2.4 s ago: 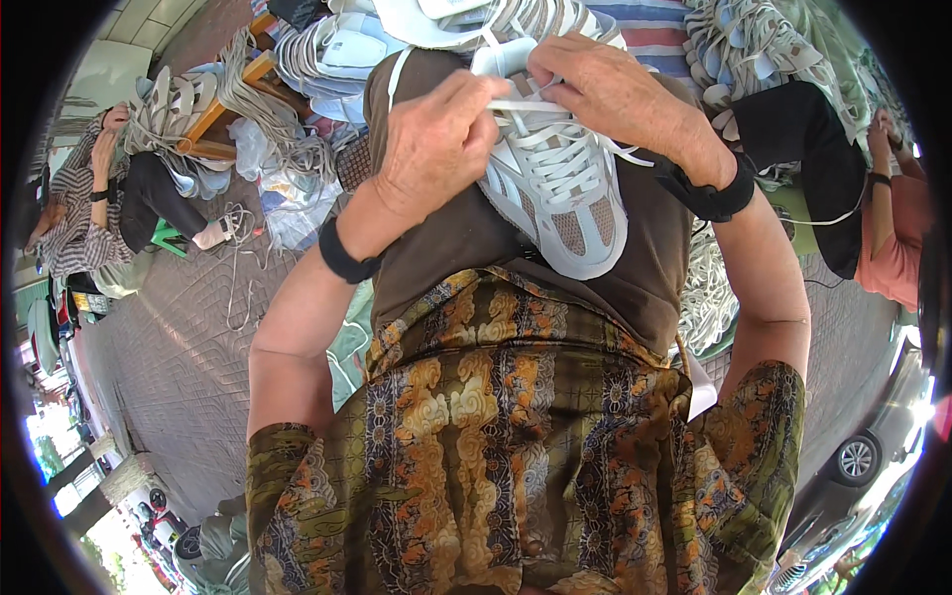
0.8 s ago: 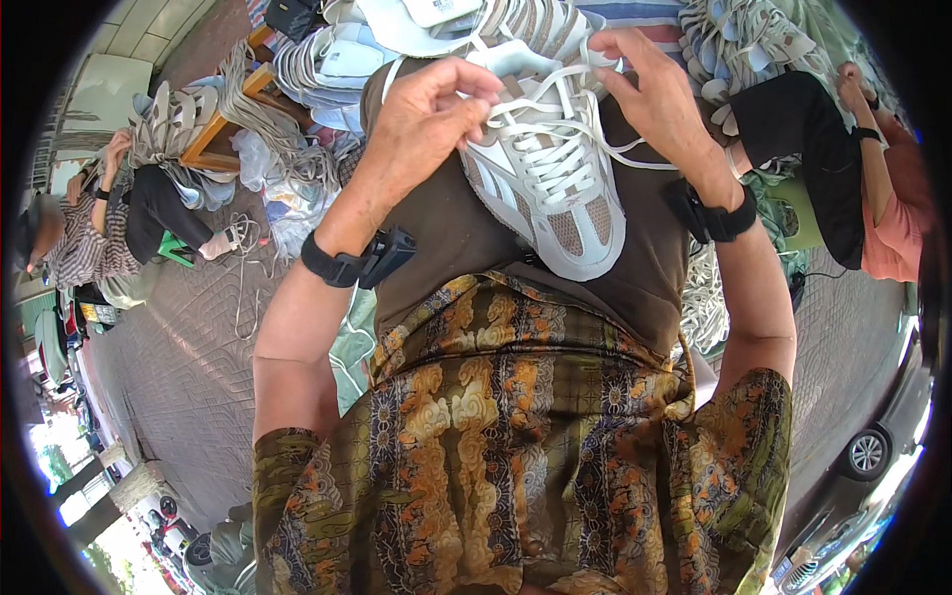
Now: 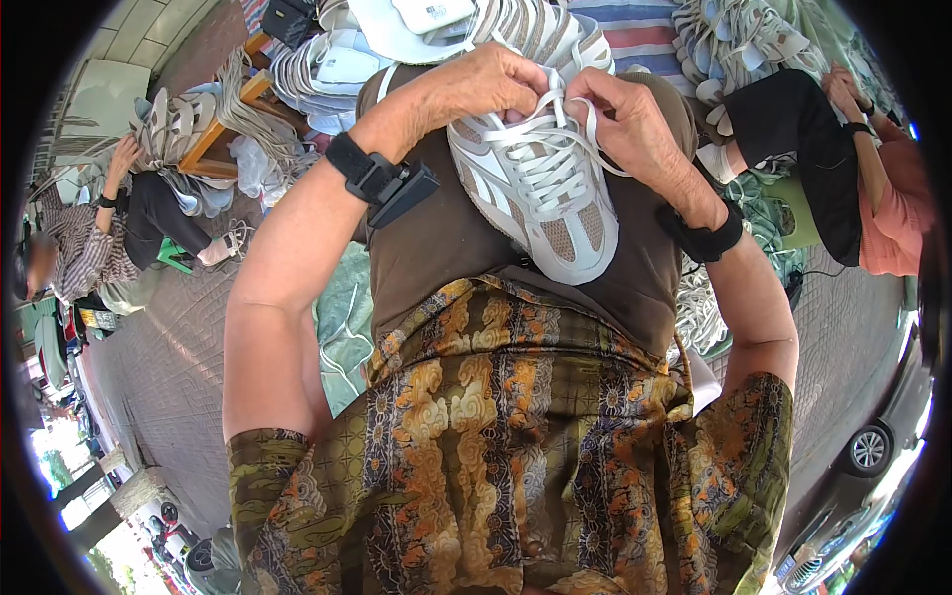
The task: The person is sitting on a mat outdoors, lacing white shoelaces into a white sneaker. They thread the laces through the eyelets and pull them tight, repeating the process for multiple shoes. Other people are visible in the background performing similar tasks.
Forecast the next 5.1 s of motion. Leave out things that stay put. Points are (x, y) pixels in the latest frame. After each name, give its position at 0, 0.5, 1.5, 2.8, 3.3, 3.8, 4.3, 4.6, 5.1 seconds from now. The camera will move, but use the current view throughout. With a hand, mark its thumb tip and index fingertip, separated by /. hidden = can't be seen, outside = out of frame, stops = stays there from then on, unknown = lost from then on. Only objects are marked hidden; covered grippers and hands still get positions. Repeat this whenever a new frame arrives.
laced white and beige sneaker upper: (538, 176) (540, 180) (517, 180) (538, 170) stops
white flat shoelace: (541, 128) (540, 120) (501, 118) (533, 130) (537, 129) (531, 142) (540, 146) stops
left hand: (538, 105)/(544, 107) (510, 96)/(514, 94) (293, 206)/(291, 209) (489, 160)/(480, 144) (508, 160)/(500, 152) (505, 192)/(501, 187) (507, 185)/(511, 165) (510, 189)/(508, 179) (496, 174)/(503, 157)
right hand: (572, 106)/(578, 104) (611, 62)/(594, 77) (566, 69)/(553, 82) (588, 98)/(581, 110) (585, 144)/(575, 125) (573, 149)/(568, 131) (581, 158)/(587, 151) (588, 169)/(591, 160) (590, 156)/(590, 146)

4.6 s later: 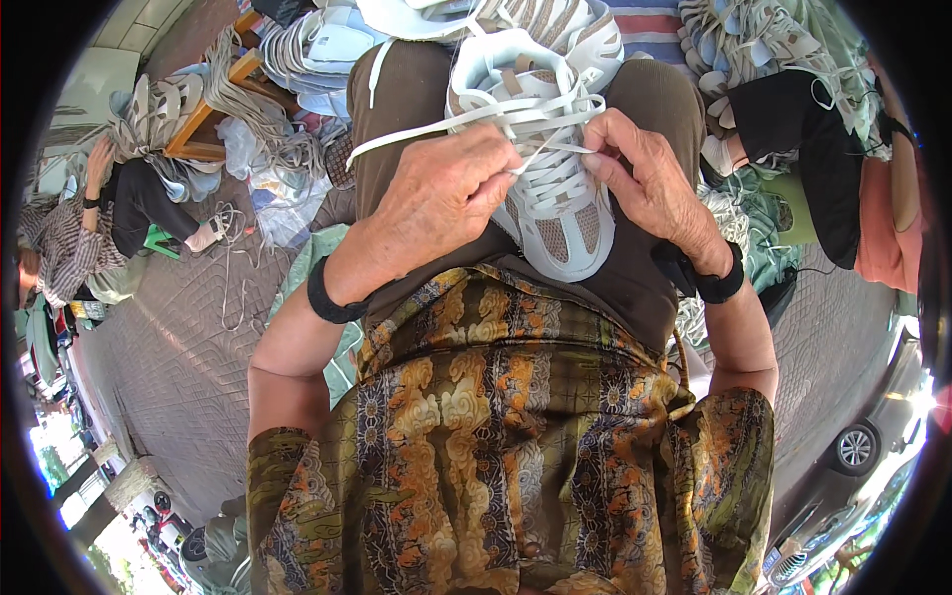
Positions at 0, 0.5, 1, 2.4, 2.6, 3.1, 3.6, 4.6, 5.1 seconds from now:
laced white and beige sneaker upper: (541, 164) (538, 160) (538, 154) (532, 161) (533, 160) (534, 158) (534, 155) (530, 136) (509, 164)
white flat shoelace: (541, 131) (544, 127) (541, 117) (530, 127) (535, 126) (536, 126) (540, 126) (504, 84) (474, 142)
nested stack of laced sneaker uppers: (485, 18) (485, 18) (485, 18) (485, 18) (485, 18) (485, 18) (485, 18) outside outside
left hand: (512, 175)/(510, 166) (497, 159)/(504, 142) (485, 103)/(495, 86) (489, 150)/(462, 153) (499, 148)/(474, 150) (493, 142)/(477, 143) (483, 128)/(491, 114) (404, 21)/(416, 9) (399, 14)/(420, 0)
right hand: (593, 157)/(597, 149) (597, 144)/(597, 134) (610, 79)/(599, 69) (578, 128)/(560, 104) (579, 125)/(575, 109) (593, 121)/(596, 107) (596, 139)/(596, 116) (617, 142)/(597, 83) (584, 138)/(531, 95)

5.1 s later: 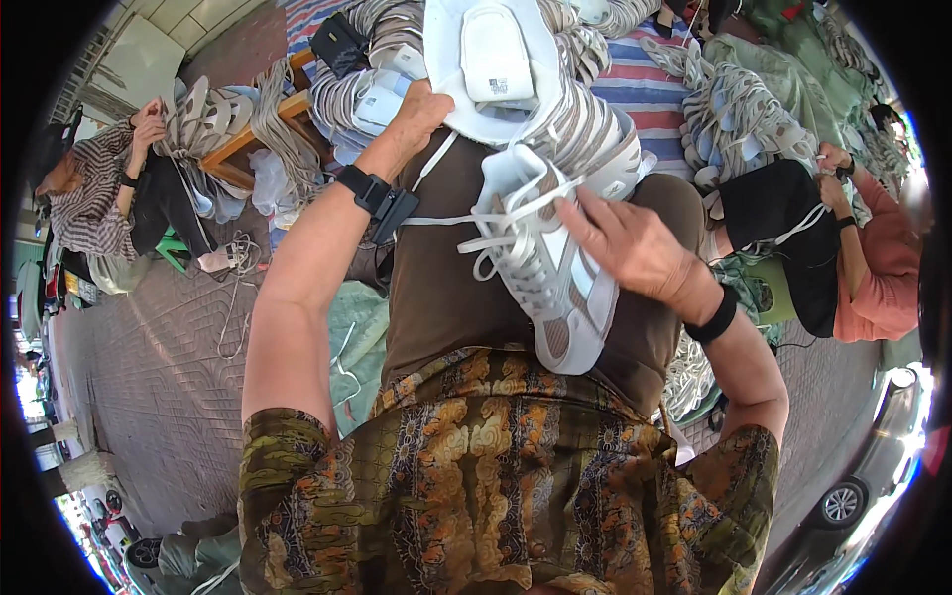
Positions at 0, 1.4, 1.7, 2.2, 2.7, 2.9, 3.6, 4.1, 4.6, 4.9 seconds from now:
laced white and beige sneaker upper: (547, 256) (476, 94) (607, 88) stops
stack of unlaced sneaker uppers: hidden (536, 233) (543, 235) (582, 213) (680, 234) (678, 204) (685, 212) (686, 213) hidden hidden
nested stack of laced sneaker uppers: (521, 86) (561, 131) (574, 124) stops
sneaker upper with pale blue lining: hidden hidden hidden hidden (516, 253) (516, 253) (516, 253) (530, 234) (544, 217) (542, 221)
left hand: (458, 99)/(475, 88) (439, 106)/(426, 82) (475, 219)/(485, 188) (523, 142)/(529, 145) (640, 170)/(637, 160) (637, 137)/(638, 144) (456, 196)/(455, 171) (503, 193)/(493, 159) (574, 291)/(568, 233) (603, 298)/(598, 253)
right hand: (600, 237)/(567, 199) (554, 223)/(577, 172) (562, 217)/(559, 174) (585, 90)/(586, 102) (692, 115)/(687, 124) (689, 102)/(685, 110) (710, 134)/(691, 133) (709, 137)/(690, 133) unknown

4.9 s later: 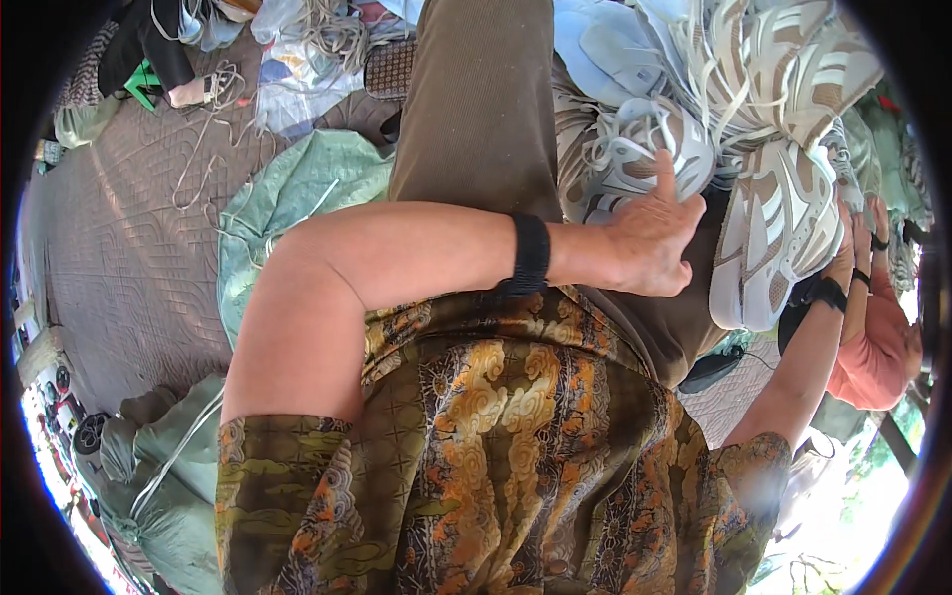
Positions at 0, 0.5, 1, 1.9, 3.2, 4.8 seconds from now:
sneaker upper with pale blue lining: (652, 156) (648, 151) (641, 143) (648, 177) (648, 177) hidden
left hand: (673, 265)/(683, 215) (678, 261)/(689, 213) (609, 195)/(622, 165) (685, 161)/(686, 158) (641, 181)/(658, 182) (628, 232)/(638, 215)

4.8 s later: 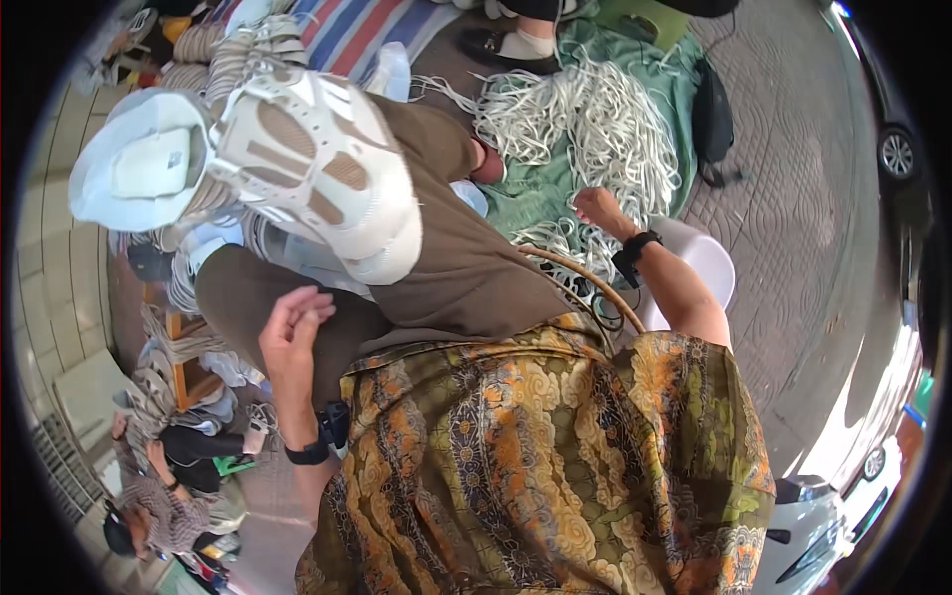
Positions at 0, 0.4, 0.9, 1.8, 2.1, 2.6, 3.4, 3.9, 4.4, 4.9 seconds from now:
white flat shoelace: hidden hidden hidden hidden hidden (556, 219) (527, 238) (428, 244) (290, 372) (334, 376)
left hand: (311, 312)/(312, 288) (349, 307)/(349, 284) (353, 307)/(353, 289) (351, 307)/(351, 294) (352, 307)/(352, 292) (345, 349)/(345, 308) (365, 307)/(370, 282) (103, 423)/(97, 397) (177, 498)/(168, 485) (260, 477)/(258, 472)
right hand: (576, 203)/(575, 210) (586, 232)/(584, 234) (577, 213)/(573, 208) (573, 214)/(573, 213) (570, 210)/(569, 209) (550, 206)/(552, 202) (651, 196)/(642, 190) (718, 140)/(709, 129) (639, 122)/(624, 104) (656, 81)/(657, 75)

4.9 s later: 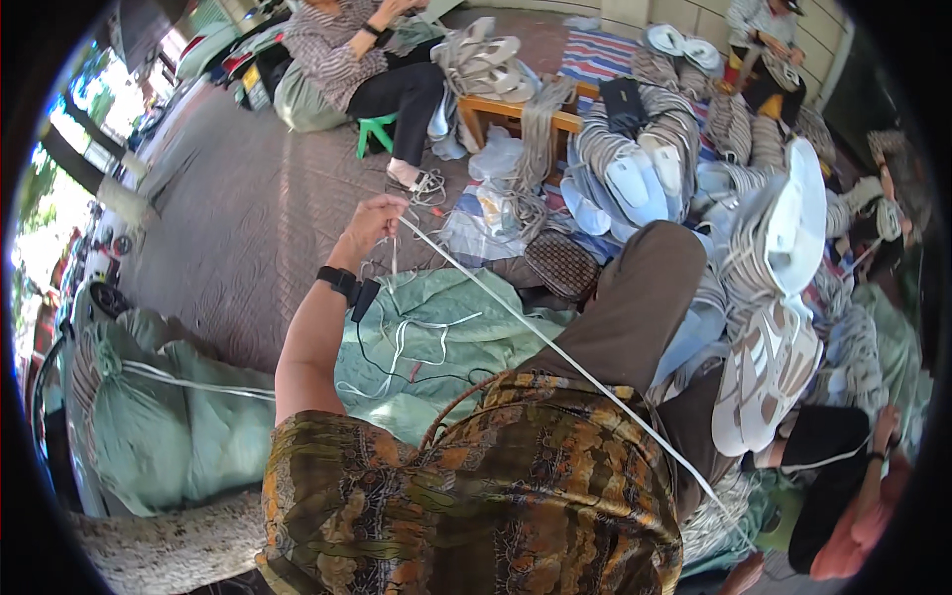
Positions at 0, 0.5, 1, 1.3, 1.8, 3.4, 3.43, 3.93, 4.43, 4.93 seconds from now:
white flat shoelace: (573, 364) (569, 360) (590, 368) (630, 429) (696, 476) (711, 491) (711, 492) (711, 490) (695, 473) (696, 464)
left hand: (400, 207)/(405, 204) (407, 231)/(412, 226) (444, 230)/(449, 219) (561, 304)/(580, 292) (739, 446)/(769, 447) (726, 454)/(758, 450) (725, 454)/(758, 450) (726, 454)/(759, 448) (766, 395)/(772, 386) (773, 389)/(774, 383)
right hand: (752, 555)/(755, 554) (748, 560)/(747, 559) (769, 541)/(777, 533) (782, 497)/(783, 489) (793, 421)/(792, 418) (790, 412)/(791, 403) (790, 414)/(791, 402) (784, 413)/(787, 394) (782, 406)/(784, 399) (802, 399)/(788, 392)

